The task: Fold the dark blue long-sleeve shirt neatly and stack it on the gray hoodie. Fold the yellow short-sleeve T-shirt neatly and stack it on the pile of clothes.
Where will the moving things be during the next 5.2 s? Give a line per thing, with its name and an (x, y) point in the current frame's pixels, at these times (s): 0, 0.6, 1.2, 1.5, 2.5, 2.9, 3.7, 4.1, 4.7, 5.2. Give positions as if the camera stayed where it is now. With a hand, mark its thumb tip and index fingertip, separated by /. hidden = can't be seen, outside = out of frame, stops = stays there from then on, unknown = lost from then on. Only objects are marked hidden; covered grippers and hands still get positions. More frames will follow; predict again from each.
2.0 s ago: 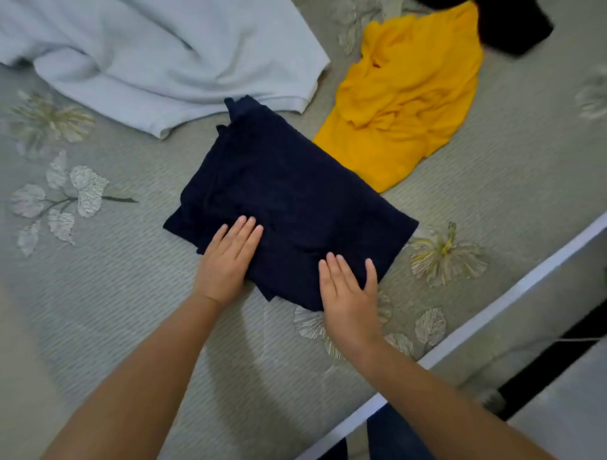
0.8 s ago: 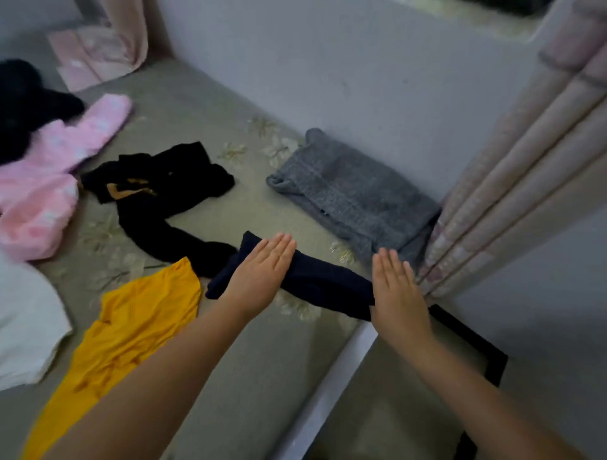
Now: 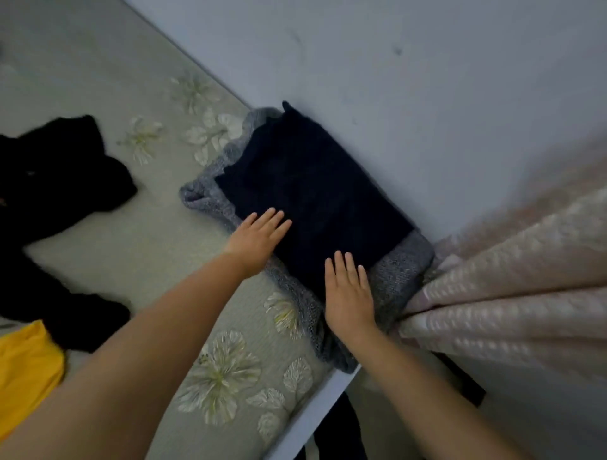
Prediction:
dark blue long-sleeve shirt: (313, 194) (292, 181) stops
yellow short-sleeve T-shirt: (24, 370) (24, 370) (24, 370) (7, 409) (104, 441) outside (130, 456) (142, 446) outside outside
left hand: (263, 240)/(288, 209) (167, 333)/(154, 306) outside outside outside outside outside outside outside unknown
right hand: (330, 282)/(331, 245) (241, 334)/(228, 311) outside outside (76, 453)/(67, 422) (118, 430)/(127, 429) (48, 378)/(58, 368) (55, 378)/(53, 371) (87, 398)/(74, 420) unknown

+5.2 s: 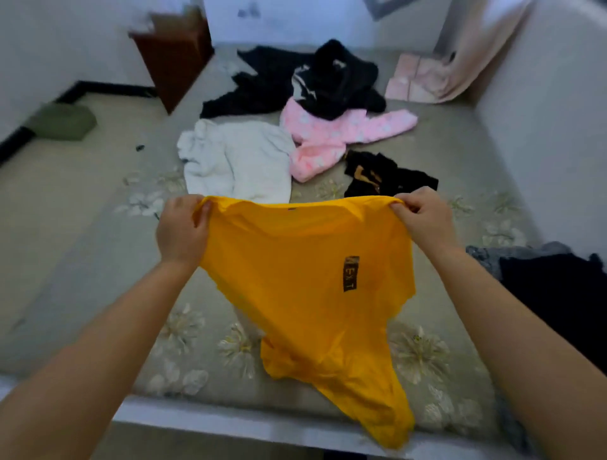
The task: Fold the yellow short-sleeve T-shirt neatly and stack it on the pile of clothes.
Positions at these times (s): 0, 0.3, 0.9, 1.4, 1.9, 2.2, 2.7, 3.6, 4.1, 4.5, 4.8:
yellow short-sleeve T-shirt: (318, 299) (227, 306) outside (61, 351) (202, 291) (219, 271) (233, 282) (221, 281) (223, 289) (222, 278) (234, 291)
left hand: (202, 198)/(199, 202) (56, 68)/(67, 73) unknown
right hand: (390, 198)/(387, 195) (443, 120)/(439, 110) unknown

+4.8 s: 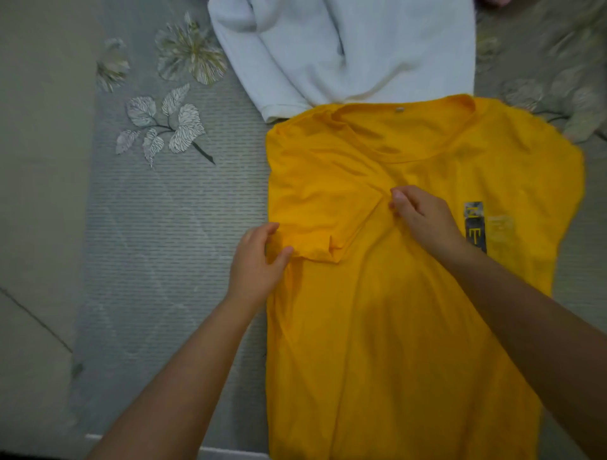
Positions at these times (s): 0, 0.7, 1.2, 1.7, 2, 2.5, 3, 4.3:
yellow short-sleeve T-shirt: (408, 299) (392, 299) (367, 283) (380, 274) (387, 284) (404, 292) (404, 292) (444, 282)
left hand: (290, 243)/(276, 220) (285, 282)/(289, 266) (268, 273)/(269, 266) (285, 236)/(274, 233) (304, 247)/(281, 233) (462, 220)/(452, 189) (487, 212)/(456, 188) (478, 207)/(463, 175)
right hand: (390, 193)/(387, 190) (357, 188)/(363, 163) (266, 134)/(256, 114) (338, 117)/(334, 105) (414, 142)/(413, 131) (556, 253)/(580, 242) (548, 250)/(562, 253) outside

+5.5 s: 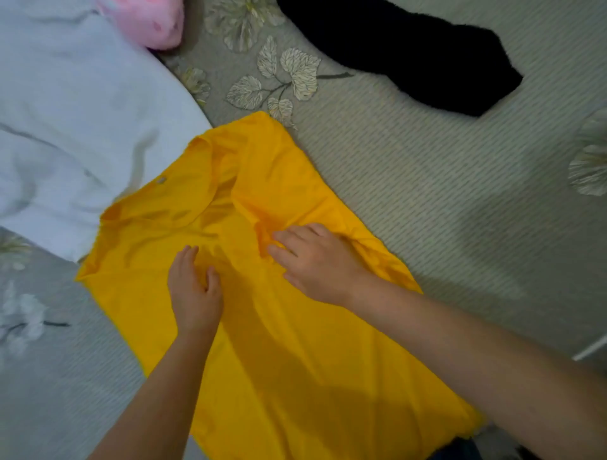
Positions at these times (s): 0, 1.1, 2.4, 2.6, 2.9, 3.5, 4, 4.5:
yellow short-sleeve T-shirt: (275, 313) (283, 320) (300, 381) (283, 358) (269, 336) (274, 372) (312, 418) outside
left hand: (212, 267)/(194, 249) (337, 419)/(302, 381) outside/(411, 439) outside outside outside outside outside
right hand: (290, 275)/(281, 256) (466, 408)/(482, 414) (587, 376)/(585, 390) (537, 355)/(504, 345) (472, 352)/(464, 312) (471, 359)/(487, 362) outside outside

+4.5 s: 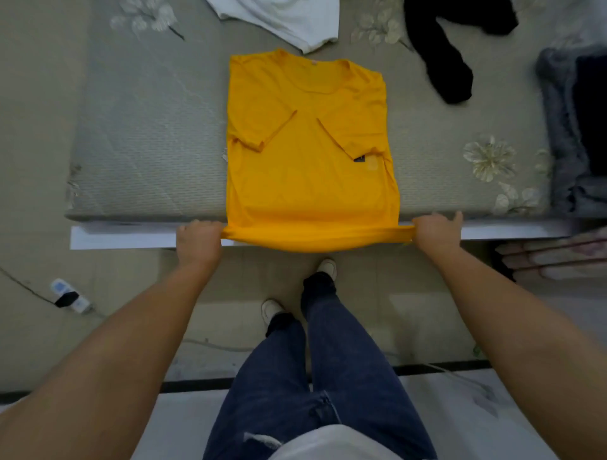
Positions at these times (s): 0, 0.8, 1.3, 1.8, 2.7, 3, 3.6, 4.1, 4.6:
yellow short-sleeve T-shirt: (311, 156) (316, 102) (310, 111) (310, 114) (305, 105) (303, 106) (310, 113) (327, 108) (343, 122)
left hand: (206, 237)/(212, 236) (216, 47)/(212, 52) (243, 59)/(239, 50) (246, 167)/(226, 156) (220, 159)/(226, 155) (216, 160)/(222, 153) (252, 166)/(249, 149) (309, 130)/(310, 125) (370, 95)/(380, 92)
right hand: (424, 230)/(418, 231) (417, 60)/(414, 65) (369, 72)/(378, 62) (309, 157)/(318, 145) (313, 155)/(314, 139) (312, 153)/(315, 137) (389, 167)/(401, 173) (390, 160)/(396, 168) (393, 163)/(391, 167)

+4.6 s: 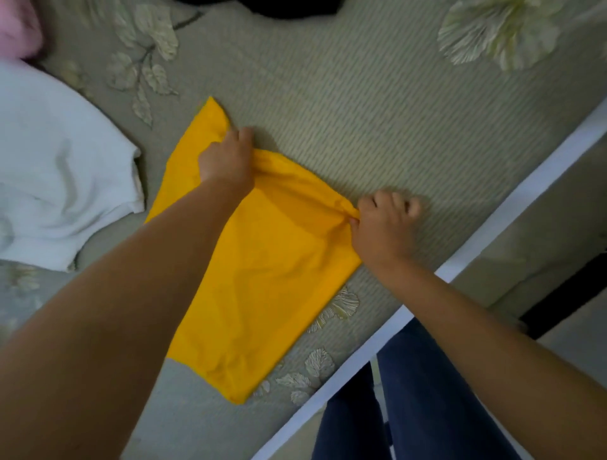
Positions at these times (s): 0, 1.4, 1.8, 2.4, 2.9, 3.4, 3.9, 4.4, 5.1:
yellow short-sleeve T-shirt: (251, 251) (200, 307) (190, 317) (279, 406) outside hidden hidden outside hidden
left hand: (234, 160)/(238, 131) (174, 356)/(176, 332) (148, 339)/(150, 314) (157, 340)/(164, 299) unknown
right hand: (360, 210)/(362, 206) (226, 396)/(229, 362) (226, 391)/(235, 360) (438, 435)/(424, 386) unknown

